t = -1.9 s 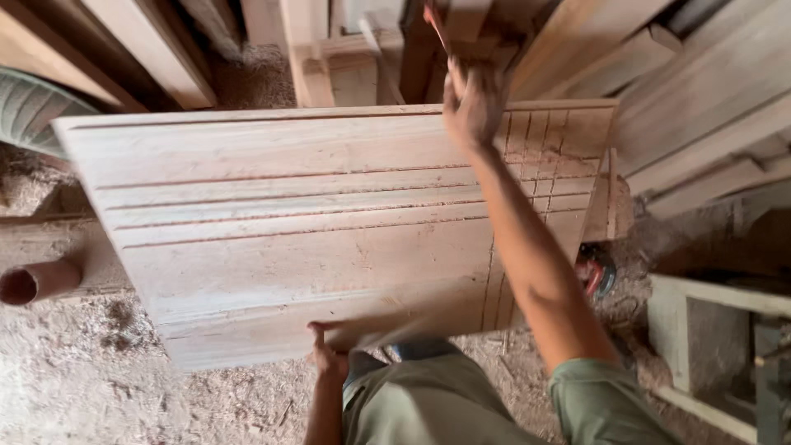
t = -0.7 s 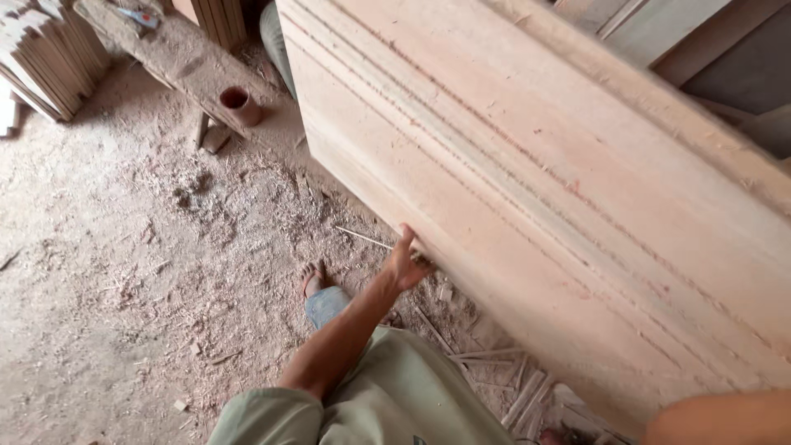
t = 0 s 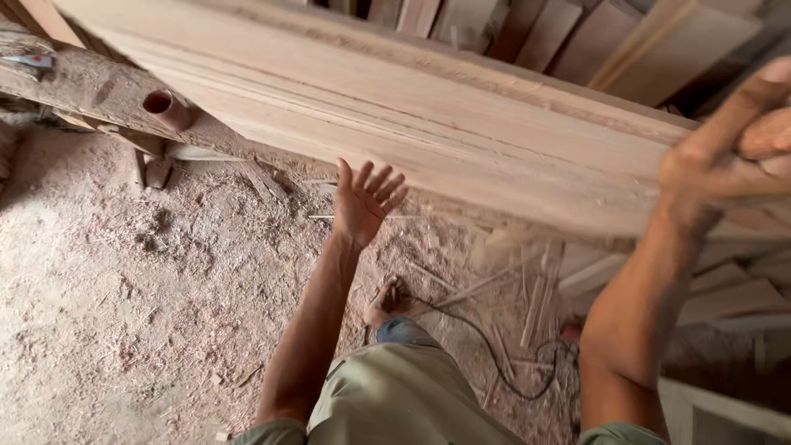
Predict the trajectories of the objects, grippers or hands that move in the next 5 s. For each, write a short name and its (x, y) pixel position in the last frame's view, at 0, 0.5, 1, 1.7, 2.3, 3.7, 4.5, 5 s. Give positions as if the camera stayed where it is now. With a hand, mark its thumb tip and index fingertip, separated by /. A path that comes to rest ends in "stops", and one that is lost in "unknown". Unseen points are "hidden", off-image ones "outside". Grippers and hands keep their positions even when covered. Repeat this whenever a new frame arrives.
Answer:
grooved wooden panel: (414, 124) (425, 222) (427, 252) (410, 223) (390, 228) stops
putty knife with dark handle: hidden (726, 368) (567, 376) (593, 270) (546, 191) (560, 188) (552, 180) (587, 213)
left hand: (336, 161)/(370, 161) (356, 272)/(383, 264) (332, 358)/(347, 347) (312, 320)/(322, 311) (402, 201)/(372, 172) (401, 173)/(371, 145) stops
right hand: (762, 73)/(724, 130) (710, 318)/(684, 322) (550, 373)/(542, 386) (587, 272)/(579, 269) (538, 197)/(547, 176) (539, 183)/(537, 185) (534, 177)/(530, 181) (593, 185)/(575, 189)

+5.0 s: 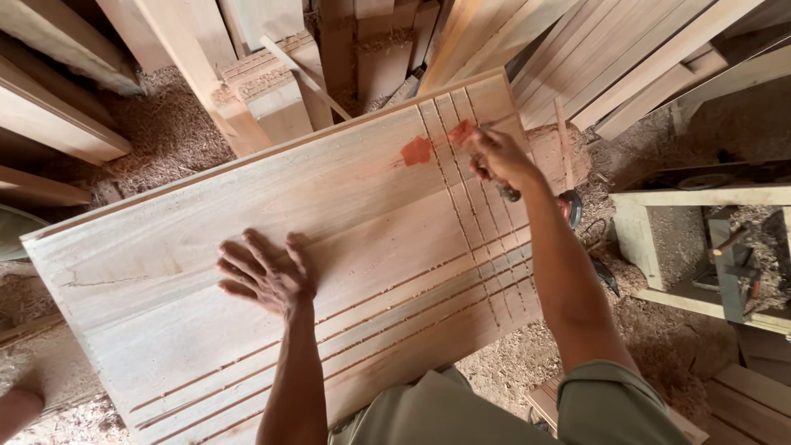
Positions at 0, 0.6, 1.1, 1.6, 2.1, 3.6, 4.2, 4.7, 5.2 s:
putty knife with dark handle: (484, 162) (485, 136) (472, 122) (504, 144) (511, 137) (514, 145) (511, 139) (515, 144) (504, 140)
right hand: (475, 134)/(462, 143) (463, 144)/(448, 133) (455, 130)/(452, 128) (495, 123)/(489, 125) (506, 128)/(494, 126) (489, 134)/(487, 129) (489, 126)/(490, 125) (485, 133)/(488, 132) (479, 132)/(484, 132)

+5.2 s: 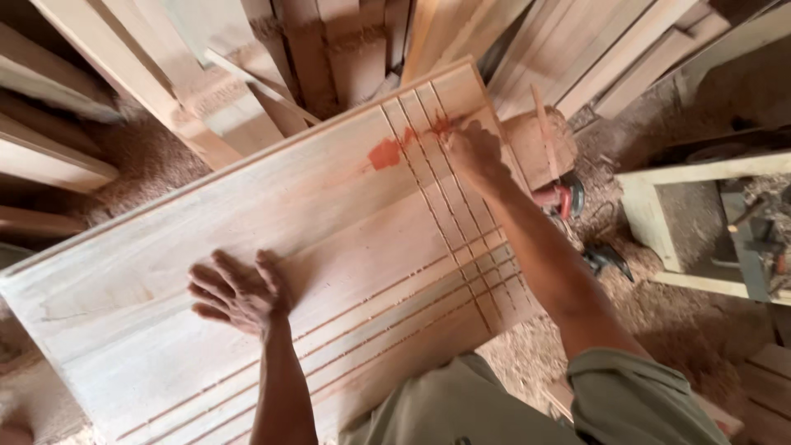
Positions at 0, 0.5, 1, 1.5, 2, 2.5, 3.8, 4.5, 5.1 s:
putty knife with dark handle: (470, 146) (460, 150) (467, 137) (465, 148) (477, 143) (483, 145) (500, 126) (490, 110) (468, 121)
left hand: (263, 259)/(210, 257) (263, 263)/(209, 263) (261, 259)/(227, 267) (259, 261)/(206, 261) (266, 260)/(214, 257) (269, 258)/(220, 256) (267, 260)/(222, 257) (269, 260)/(223, 257) (264, 257)/(215, 255)
right hand: (443, 139)/(450, 139) (442, 144)/(443, 137) (441, 136)/(439, 133) (445, 138)/(444, 137) (469, 141)/(461, 136) (471, 148)/(467, 151) (480, 118)/(468, 121) (483, 126)/(450, 122) (464, 124)/(451, 112)

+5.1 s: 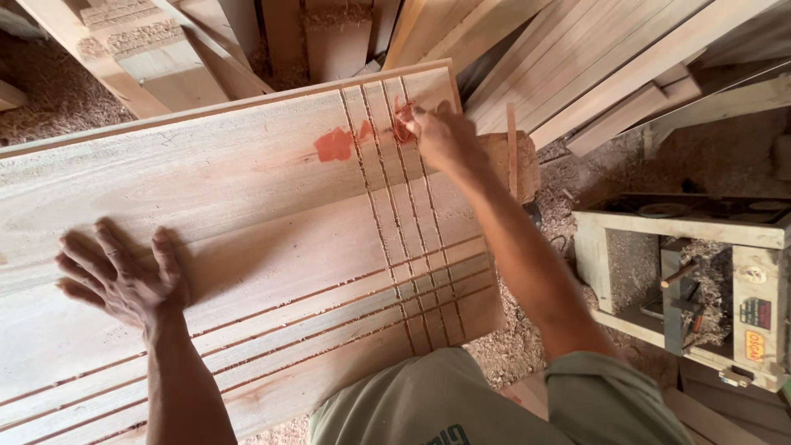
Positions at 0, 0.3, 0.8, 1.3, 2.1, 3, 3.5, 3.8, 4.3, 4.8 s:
putty knife with dark handle: (433, 126) (425, 159) (449, 153) (447, 99) (450, 168) (450, 91) (421, 163) (450, 170) (454, 131) (459, 117)
left hand: (163, 241)/(94, 229) (157, 242)/(90, 232) (164, 247)/(93, 239) (165, 251)/(97, 242) (163, 244)/(93, 236) (166, 249)/(98, 243) (167, 251)/(96, 243) (166, 249)/(95, 243) (169, 253)/(102, 247) (166, 257)/(99, 249)
right hand: (427, 129)/(416, 113) (413, 154)/(412, 133) (420, 157)/(412, 142) (425, 116)/(405, 112) (423, 157)/(422, 156) (433, 94)/(406, 81) (404, 152)/(417, 134) (432, 176)/(429, 159) (415, 153)/(406, 137) (429, 130)/(410, 125)

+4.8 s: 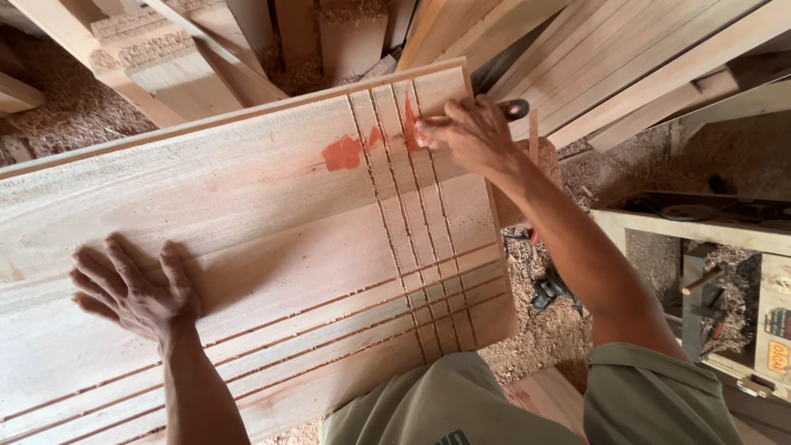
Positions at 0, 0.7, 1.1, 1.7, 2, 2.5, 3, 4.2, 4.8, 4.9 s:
putty knife with dark handle: (470, 121) (479, 122) (480, 130) (481, 131) (485, 136) (479, 127) (482, 139) (414, 170) (418, 172) (412, 165)
left hand: (169, 254)/(103, 243) (169, 250)/(102, 240) (170, 249)/(101, 238) (171, 250)/(104, 238) (164, 250)/(96, 241) (169, 251)/(103, 239) (168, 250)/(100, 238) (166, 249)/(98, 236) stops
right hand: (438, 134)/(419, 128) (443, 125)/(432, 124) (450, 129)/(440, 129) (462, 127)/(457, 135) (451, 133)/(456, 141) (450, 149)/(439, 129) (448, 127)/(442, 125) (398, 159)/(403, 143) (392, 157)/(398, 156) (395, 158)/(398, 154)

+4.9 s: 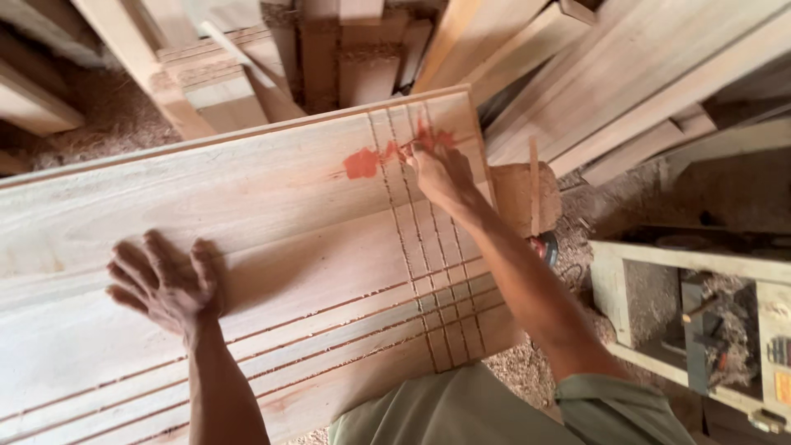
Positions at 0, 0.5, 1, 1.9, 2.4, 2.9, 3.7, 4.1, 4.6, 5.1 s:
putty knife with dark handle: (428, 167) (428, 188) (440, 215) (432, 224) (449, 227) (454, 185) (435, 207) (453, 222) (476, 182) (476, 199)
left hand: (199, 248)/(139, 235) (196, 249)/(139, 240) (200, 248)/(140, 237) (197, 252)/(141, 245) (189, 260)/(129, 251) (191, 263)/(133, 253) (193, 264)/(133, 252) (199, 258)/(140, 246) (273, 224)/(223, 216) (277, 220)/(226, 214)
right hand: (413, 160)/(415, 158) (409, 186)/(407, 186) (421, 225)/(407, 204) (410, 216)/(408, 214) (428, 226)/(419, 219) (429, 190)/(414, 179) (411, 200)/(415, 205) (433, 218)/(431, 216) (449, 194)/(438, 178) (448, 187)/(449, 180)

